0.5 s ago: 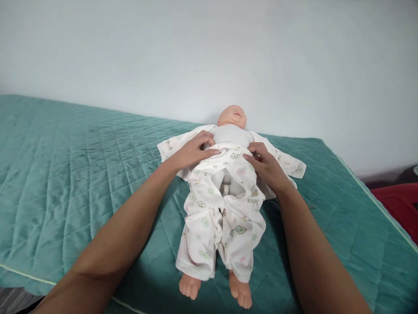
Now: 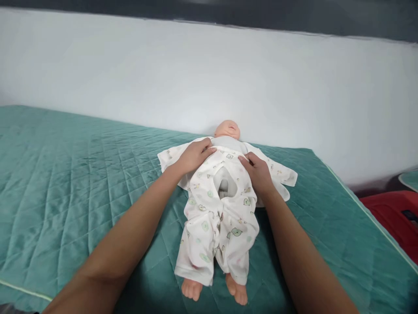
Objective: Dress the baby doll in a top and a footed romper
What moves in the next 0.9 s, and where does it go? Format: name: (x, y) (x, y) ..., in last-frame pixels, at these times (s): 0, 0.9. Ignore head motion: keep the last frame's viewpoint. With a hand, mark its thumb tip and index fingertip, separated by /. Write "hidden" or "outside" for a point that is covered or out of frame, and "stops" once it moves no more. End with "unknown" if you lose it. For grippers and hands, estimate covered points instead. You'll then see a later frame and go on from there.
left hand: (216, 148)/(207, 152) (217, 138)/(212, 143)
right hand: (239, 157)/(246, 165) (239, 144)/(240, 153)

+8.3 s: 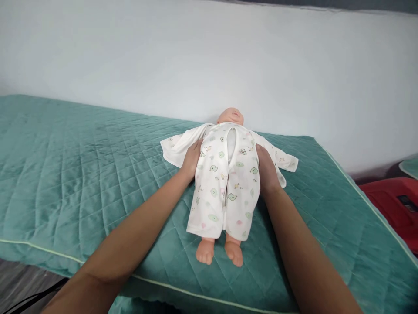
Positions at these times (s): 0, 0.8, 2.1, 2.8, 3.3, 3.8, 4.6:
white patterned baby pants: (226, 180) (228, 200) (249, 223) (229, 195) (229, 187) (228, 189) (228, 204)
white patterned baby top: (229, 146) (229, 146) (229, 146) (229, 146) (229, 146) (229, 146) (227, 154)
left hand: (204, 139)/(212, 143) (194, 232)/(199, 231) (228, 247)/(232, 251) (201, 185)/(206, 173) (214, 179)/(217, 165) (210, 178)/(210, 170) (176, 163)/(168, 159)
right hand: (256, 145)/(251, 139) (218, 233)/(212, 228) (257, 258)/(254, 263) (252, 190)/(243, 183) (243, 182)/(239, 178) (251, 193)/(245, 195) (276, 180)/(279, 179)

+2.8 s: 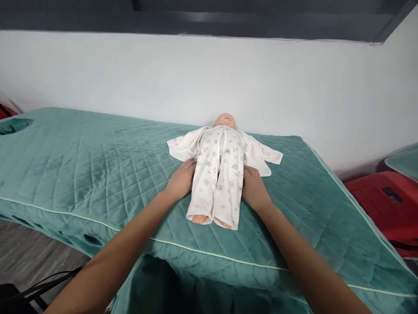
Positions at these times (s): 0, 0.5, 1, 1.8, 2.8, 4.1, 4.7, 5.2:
white patterned baby top: (223, 146) (223, 146) (223, 146) (223, 152) (226, 153) (225, 160) stops
left hand: (200, 174)/(204, 165) (211, 170)/(214, 159) (207, 170)/(208, 164) (180, 158)/(174, 156) (210, 136)/(213, 133) (224, 124)/(226, 126) (226, 126)/(227, 125) (223, 129)/(227, 123)
right hand: (241, 177)/(235, 172) (235, 172)/(232, 170) (241, 180)/(236, 182) (262, 170)/(265, 170) (240, 133)/(240, 135) (230, 124)/(227, 123) (225, 130)/(226, 130) (225, 132)/(226, 128)

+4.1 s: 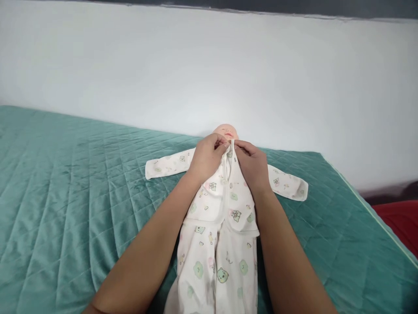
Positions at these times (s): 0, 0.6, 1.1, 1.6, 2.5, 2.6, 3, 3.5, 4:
left hand: (227, 143)/(228, 147) (229, 147)/(230, 145) (225, 151)/(230, 141) (222, 148)/(231, 150) (224, 166)/(225, 165) (223, 168)/(223, 166) (226, 162)/(226, 164) (226, 163)/(223, 165) (230, 165)/(227, 161)
right hand: (235, 145)/(230, 142) (227, 152)/(228, 151) (227, 155)/(229, 149) (234, 153)/(231, 152) (226, 175)/(232, 170) (229, 173)/(232, 171) (232, 167)/(231, 167) (227, 166)/(229, 163) (225, 170)/(229, 163)

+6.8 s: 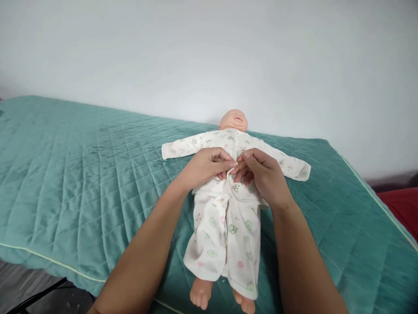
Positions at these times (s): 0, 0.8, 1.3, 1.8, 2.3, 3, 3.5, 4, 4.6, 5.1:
left hand: (242, 163)/(232, 168) (228, 167)/(232, 166) (229, 167)/(232, 164) (226, 169)/(233, 160) (228, 165)/(230, 169) (199, 189)/(202, 182) (195, 194)/(199, 194) (183, 196)/(193, 191) (167, 159)/(168, 146) (159, 153)/(164, 140)
right hand: (243, 151)/(239, 162) (241, 153)/(238, 162) (239, 155)/(237, 162) (238, 156)/(237, 162) (244, 150)/(243, 158) (217, 201)/(207, 187) (229, 208)/(217, 200) (264, 207)/(263, 186) (260, 203)/(257, 195) (259, 212)/(255, 210)

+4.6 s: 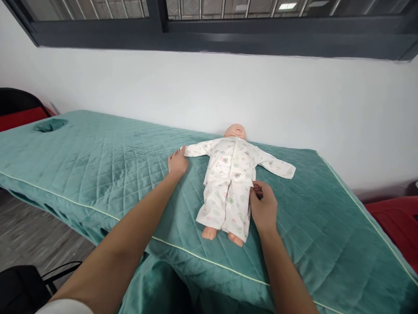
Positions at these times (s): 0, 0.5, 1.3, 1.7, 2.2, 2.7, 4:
right hand: (251, 187)/(250, 183) (250, 192)/(248, 191) (285, 166)/(291, 166) (287, 168)/(290, 162) (294, 170)/(294, 161) unknown

